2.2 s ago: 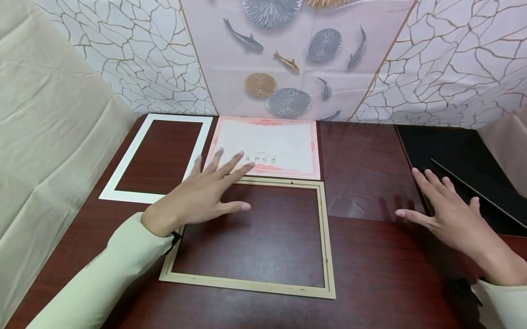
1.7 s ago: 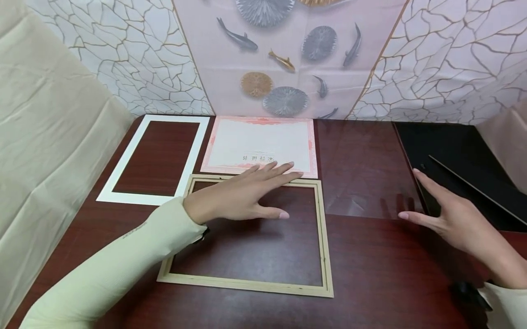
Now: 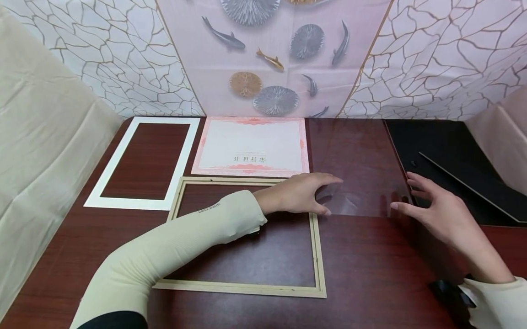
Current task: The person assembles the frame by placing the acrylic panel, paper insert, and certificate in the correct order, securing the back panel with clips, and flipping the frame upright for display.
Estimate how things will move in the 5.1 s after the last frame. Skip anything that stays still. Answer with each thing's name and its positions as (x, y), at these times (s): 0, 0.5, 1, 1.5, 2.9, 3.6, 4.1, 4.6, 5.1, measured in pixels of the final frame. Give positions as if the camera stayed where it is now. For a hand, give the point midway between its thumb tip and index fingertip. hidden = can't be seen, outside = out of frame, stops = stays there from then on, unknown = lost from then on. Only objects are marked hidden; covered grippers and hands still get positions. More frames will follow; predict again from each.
clear acrylic sheet: (357, 164) (357, 164) (357, 166) (359, 165) (361, 164) (365, 169) (358, 186) (346, 204) (319, 230)
right hand: (404, 186) (414, 183) (417, 187) (418, 186) (421, 181) (427, 186) (425, 195) (411, 198) (385, 198)

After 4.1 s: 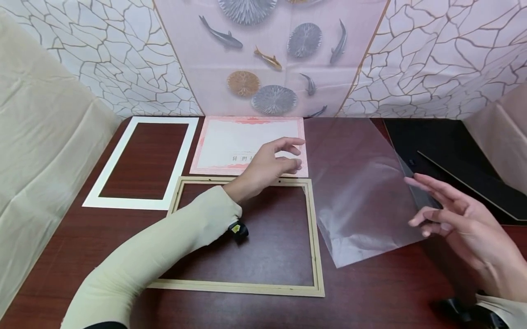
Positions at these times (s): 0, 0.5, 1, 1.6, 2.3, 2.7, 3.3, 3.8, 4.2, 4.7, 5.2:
clear acrylic sheet: (356, 185) (344, 203) (317, 229) (288, 225) (252, 220) (242, 223) (237, 230) (235, 230) (237, 230) stops
left hand: (307, 153) (278, 154) (253, 170) (229, 188) (194, 203) (183, 210) (180, 216) (176, 216) (180, 218) (183, 223) (189, 227)
right hand: (424, 194) (409, 197) (383, 197) (365, 183) (333, 184) (318, 192) (307, 191) (304, 194) (306, 194) stops

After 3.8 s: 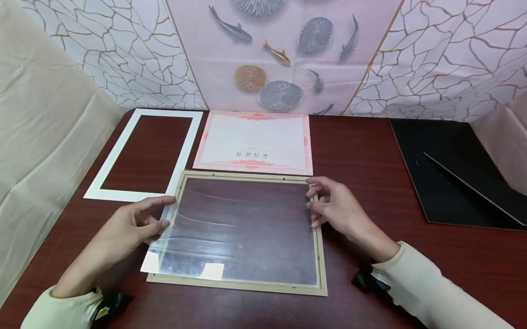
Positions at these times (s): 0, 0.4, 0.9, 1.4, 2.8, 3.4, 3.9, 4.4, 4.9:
left hand: (179, 211) (184, 214) (186, 219) (192, 223) (190, 226) (179, 209) (163, 195) (156, 201) (155, 197)
right hand: (310, 192) (311, 192) (312, 193) (314, 193) (316, 196) (319, 204) stops

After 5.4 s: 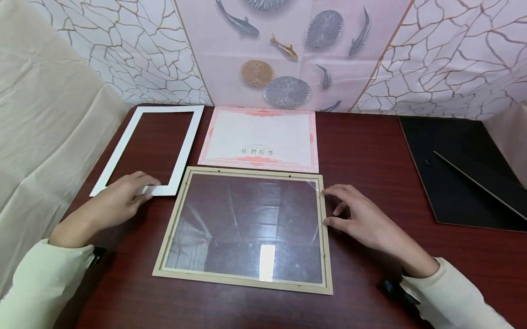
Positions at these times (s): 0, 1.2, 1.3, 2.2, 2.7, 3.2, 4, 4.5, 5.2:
white paper mat border: (152, 149) (151, 155) (151, 155) (159, 151) (193, 156) (240, 188) (249, 226) stops
left hand: (164, 190) (171, 202) (170, 202) (156, 209) (164, 227) (190, 245) (180, 269) (178, 264) (188, 262)

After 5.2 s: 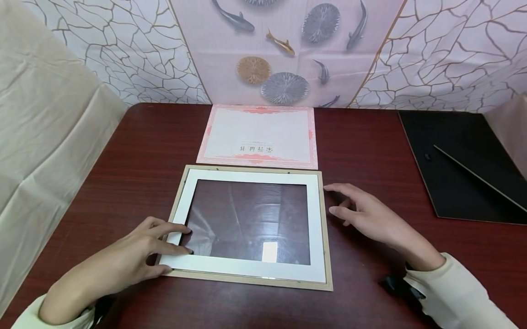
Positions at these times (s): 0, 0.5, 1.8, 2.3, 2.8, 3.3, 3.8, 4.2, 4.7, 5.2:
clear acrylic sheet: (248, 223) (248, 223) (247, 222) (267, 222) (281, 223) stops
white paper mat border: (248, 222) (247, 222) (247, 222) (267, 222) (281, 222) stops
light wooden picture frame: (248, 223) (248, 223) (247, 223) (267, 223) (281, 223) stops
left hand: (187, 260) (189, 258) (191, 248) (206, 250) (218, 250) (218, 230) (211, 162) (216, 134) (222, 141) (220, 143)
right hand: (330, 197) (328, 200) (325, 202) (339, 201) (352, 203) (357, 204) stops

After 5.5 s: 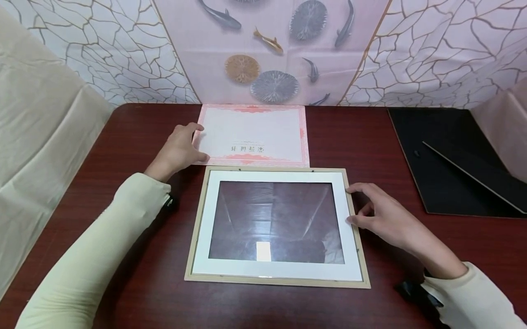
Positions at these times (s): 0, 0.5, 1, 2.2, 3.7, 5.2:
pink-bordered certificate: (250, 134) (251, 134) (252, 134) (255, 134) (263, 162) (266, 222)
left hand: (211, 144) (211, 145) (213, 144) (209, 135) (198, 159) (198, 212)

